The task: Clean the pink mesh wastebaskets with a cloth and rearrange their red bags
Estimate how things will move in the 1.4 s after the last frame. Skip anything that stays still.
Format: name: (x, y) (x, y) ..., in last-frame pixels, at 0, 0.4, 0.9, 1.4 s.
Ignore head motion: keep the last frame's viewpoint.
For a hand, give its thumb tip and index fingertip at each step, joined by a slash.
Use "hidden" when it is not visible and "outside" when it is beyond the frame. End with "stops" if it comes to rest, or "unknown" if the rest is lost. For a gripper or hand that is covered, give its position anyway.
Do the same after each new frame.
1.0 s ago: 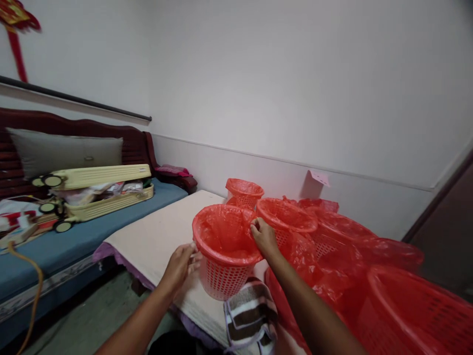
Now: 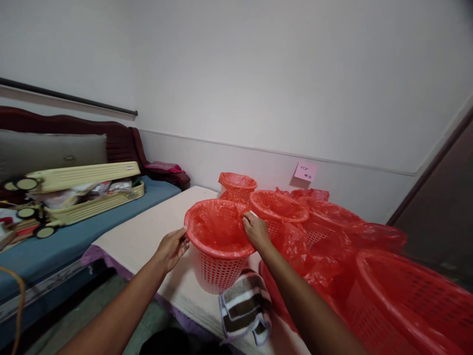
left hand: (189, 227)/(189, 231) (186, 230)/(186, 234) (189, 225)/(184, 231) (198, 218)/(191, 224)

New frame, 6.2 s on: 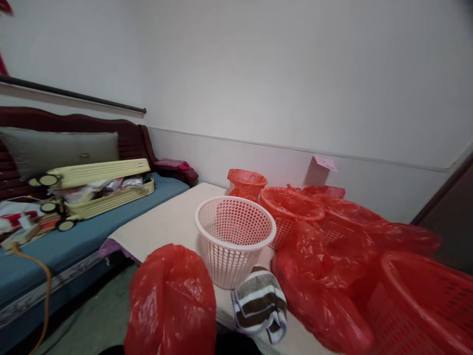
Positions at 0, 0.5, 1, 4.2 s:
pink mesh wastebasket: (234, 240) (234, 240) (234, 240) (193, 218)

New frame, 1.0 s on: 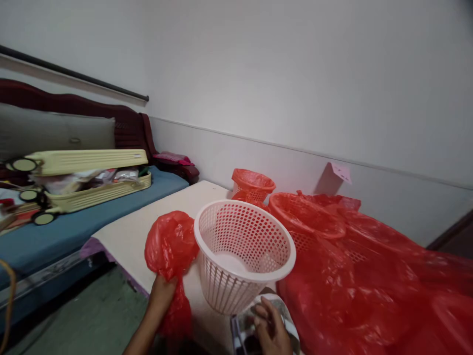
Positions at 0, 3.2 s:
pink mesh wastebasket: (241, 254) (190, 224)
right hand: (261, 307)/(263, 295) (212, 236)/(213, 230)

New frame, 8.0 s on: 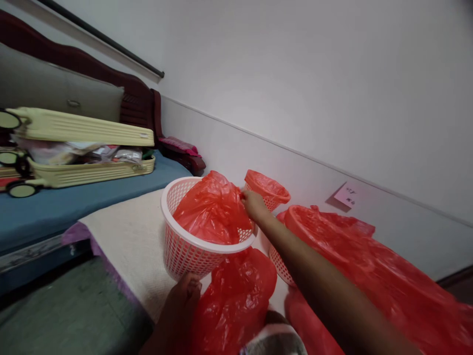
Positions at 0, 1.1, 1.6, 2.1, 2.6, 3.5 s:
red plastic bag: (211, 209) (208, 215) (209, 213) (210, 219) (208, 223) (229, 165)
left hand: (197, 283)/(201, 286) (195, 284)/(200, 289) (195, 285)/(200, 290) (196, 289)/(199, 298) (196, 287)/(199, 296) (192, 282)/(194, 276)
right hand: (241, 201)/(236, 202) (223, 210)/(224, 202) (242, 199)/(240, 188) (225, 223)/(218, 221) (210, 245)/(202, 242) (248, 208)/(244, 204)

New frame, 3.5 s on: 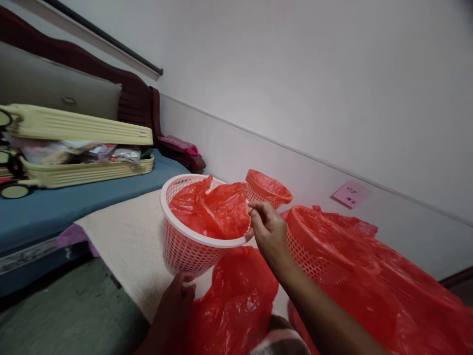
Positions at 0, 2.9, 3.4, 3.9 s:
pink mesh wastebasket: (203, 227) (223, 179) (224, 177) (227, 172)
right hand: (252, 210)/(247, 206) (216, 202)/(214, 197) (216, 199)/(218, 198) (243, 180)/(243, 173)

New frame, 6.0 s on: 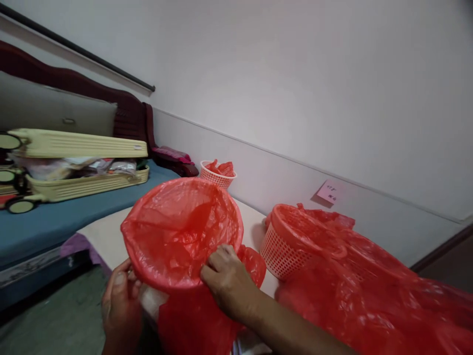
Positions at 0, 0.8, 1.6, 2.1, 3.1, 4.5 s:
pink mesh wastebasket: (183, 242) (192, 264) (199, 251) (206, 245) (226, 241) (226, 241)
red plastic bag: (183, 229) (190, 249) (194, 236) (206, 231) (211, 213) (240, 285)
right hand: (207, 271)/(209, 281) (250, 232)/(246, 226) (250, 239)/(242, 242) (252, 244)/(251, 246) (252, 217)/(257, 214) (263, 231)/(266, 229)

